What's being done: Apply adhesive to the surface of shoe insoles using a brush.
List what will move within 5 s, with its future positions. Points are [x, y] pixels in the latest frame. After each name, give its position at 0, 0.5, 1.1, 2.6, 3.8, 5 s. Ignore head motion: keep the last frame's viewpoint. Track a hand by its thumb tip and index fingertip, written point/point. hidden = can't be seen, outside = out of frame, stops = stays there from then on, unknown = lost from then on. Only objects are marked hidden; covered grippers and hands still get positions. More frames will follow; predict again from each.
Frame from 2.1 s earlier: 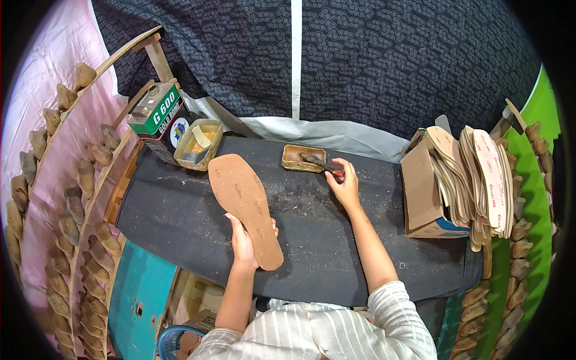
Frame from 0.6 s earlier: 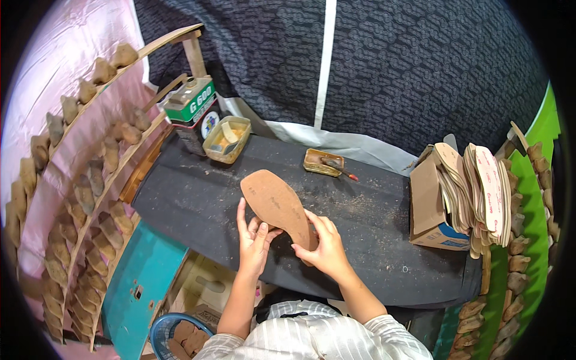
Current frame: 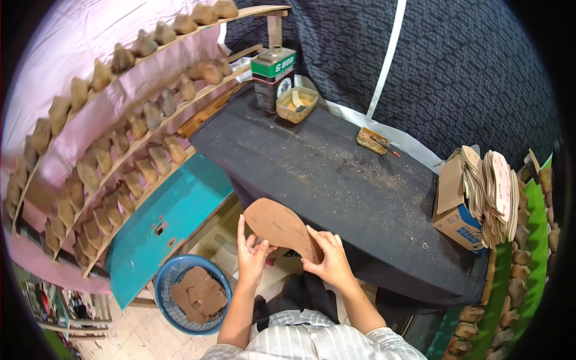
brown insole: [284, 229] [232, 298] [206, 340] [198, 288] hidden hidden
left hand: [268, 239]/[240, 217] [228, 315]/[192, 297] [202, 351]/[183, 344] [198, 294]/[191, 285] [206, 308]/[201, 302] [416, 239]/[422, 230]
right hand: [305, 261]/[310, 227] [269, 314]/[253, 288] [237, 355]/[221, 334] [207, 304]/[210, 289] [255, 319]/[259, 319] [493, 238]/[497, 236]

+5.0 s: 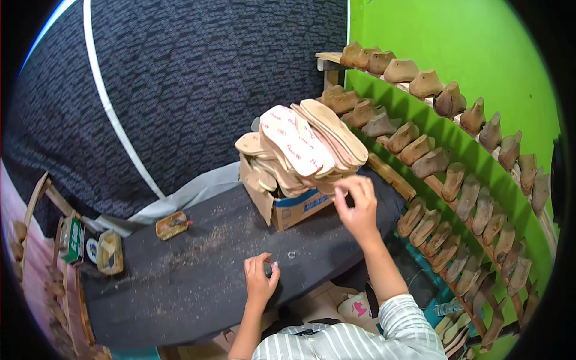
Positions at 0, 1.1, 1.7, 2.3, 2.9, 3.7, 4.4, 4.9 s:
light tan insole: [336, 130] [318, 115] [191, 274] [159, 280] [163, 271] stops
red-handled glue brush: [180, 224] [180, 224] [180, 224] [180, 224] [177, 221] [152, 255] [154, 279] [155, 256]
left hand: [274, 266]/[268, 256] [271, 249]/[265, 241] [183, 294]/[191, 265] [142, 287]/[162, 274] [145, 276]/[168, 265] [145, 271]/[169, 261] [146, 277]/[167, 269] [146, 275]/[167, 266]
right hand: [339, 191]/[340, 186] [333, 157]/[338, 135] [224, 292]/[211, 279] [194, 233]/[199, 217] [181, 226]/[176, 218] [161, 268]/[150, 259] [165, 290]/[153, 281] [166, 271]/[153, 263]

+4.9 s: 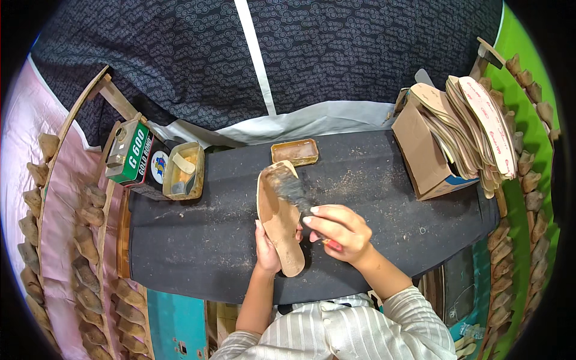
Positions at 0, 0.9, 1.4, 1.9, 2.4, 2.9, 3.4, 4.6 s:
light tan insole: [280, 218] [276, 221] [275, 223] [270, 225] [266, 222] [268, 223] [266, 222] [261, 227]
red-handled glue brush: [304, 207] [316, 196] [311, 199] [295, 206] [285, 219] [284, 216] [297, 212] [311, 154]
left hand: [253, 220]/[290, 212] [249, 225]/[288, 217] [248, 228]/[286, 220] [242, 228]/[280, 219] [236, 228]/[273, 219] [240, 226]/[272, 214] [239, 226]/[277, 218] [233, 231]/[271, 220]
right hand: [312, 229]/[307, 220] [322, 217]/[317, 207] [317, 219]/[313, 208] [301, 232]/[298, 218] [294, 240]/[291, 226] [292, 241]/[287, 228] [308, 231]/[301, 219] [317, 159]/[310, 150]

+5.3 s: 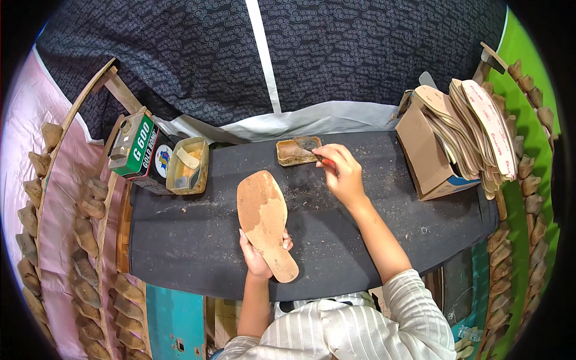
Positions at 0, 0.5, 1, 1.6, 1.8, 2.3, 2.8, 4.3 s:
light tan insole: [265, 224] [259, 223] [256, 223] [256, 220] [253, 218] [254, 217] [260, 213] [239, 208]
red-handled glue brush: [317, 156] [298, 218] [301, 217] [292, 216] [296, 243] [289, 255] [290, 251] [306, 202]
left hand: [238, 228]/[276, 218] [233, 228]/[269, 217] [230, 228]/[266, 216] [230, 227]/[264, 213] [220, 227]/[249, 207] [231, 225]/[256, 210] [235, 217]/[270, 208] [211, 217]/[242, 194]
right hand: [325, 163]/[317, 151] [304, 234]/[298, 222] [305, 236]/[300, 222] [300, 242]/[296, 229] [302, 258]/[297, 246] [304, 262]/[293, 256] [297, 266]/[289, 256] [324, 208]/[314, 201]

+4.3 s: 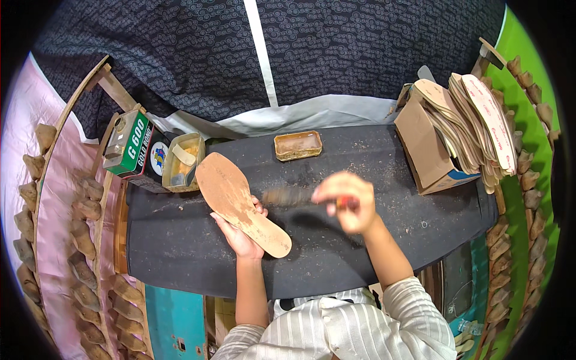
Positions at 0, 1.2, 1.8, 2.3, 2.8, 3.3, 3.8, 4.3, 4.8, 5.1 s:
light tan insole: [238, 204] [254, 193] [260, 194] [248, 194] [243, 195] [244, 194] [243, 195] [234, 199] [227, 197] [237, 197]
red-handled glue brush: [308, 197] [278, 223] [285, 238] [291, 251] [289, 253] [283, 244] [289, 249] [298, 263] [304, 255] [320, 154]
left hand: [209, 214]/[240, 190] [230, 208]/[254, 188] [237, 209]/[267, 190] [225, 208]/[253, 186] [220, 211]/[245, 186] [222, 211]/[246, 186] [222, 210]/[243, 186] [213, 210]/[233, 186] [206, 213]/[230, 184] [215, 211]/[238, 190]
right hand: [326, 203]/[316, 196] [295, 241]/[288, 234] [299, 258]/[291, 252] [305, 266]/[297, 259] [306, 270]/[295, 264] [304, 266]/[293, 259] [305, 265]/[296, 259] [318, 267]/[302, 268] [324, 260]/[310, 259] [335, 166]/[324, 155]

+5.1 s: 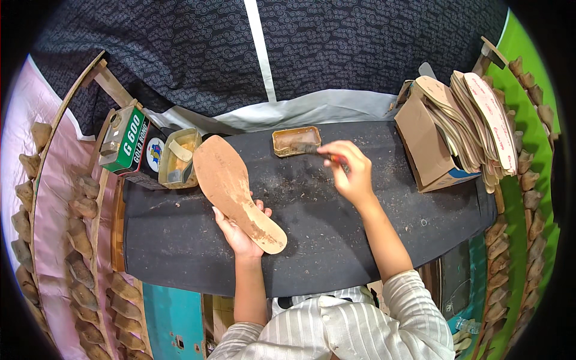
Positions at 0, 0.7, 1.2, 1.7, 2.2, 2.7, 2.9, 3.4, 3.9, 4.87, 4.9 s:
light tan insole: [233, 194] [238, 193] [245, 190] [249, 190] [247, 191] [247, 192] [245, 192] [243, 194] [241, 195] [233, 192] [233, 192]
red-handled glue brush: [318, 150] [315, 139] [283, 199] [283, 216] [295, 234] [298, 214] [298, 210] [308, 198] [314, 142] [295, 220] [292, 226]
left hand: [211, 209]/[234, 187] [216, 210]/[243, 191] [220, 209]/[251, 190] [223, 212]/[252, 194] [219, 213]/[249, 193] [222, 210]/[248, 190] [222, 211]/[250, 192] [221, 211]/[247, 193] [219, 212]/[245, 193] [211, 207]/[238, 189] [211, 207]/[238, 189]
right hand: [333, 162]/[322, 152] [325, 146]/[314, 137] [296, 227]/[288, 212] [298, 250]/[290, 236] [311, 254]/[301, 246] [311, 238]/[302, 227] [306, 235]/[302, 223] [326, 207]/[314, 200] [324, 146]/[315, 137] [314, 224]/[306, 217] [309, 236]/[301, 229]

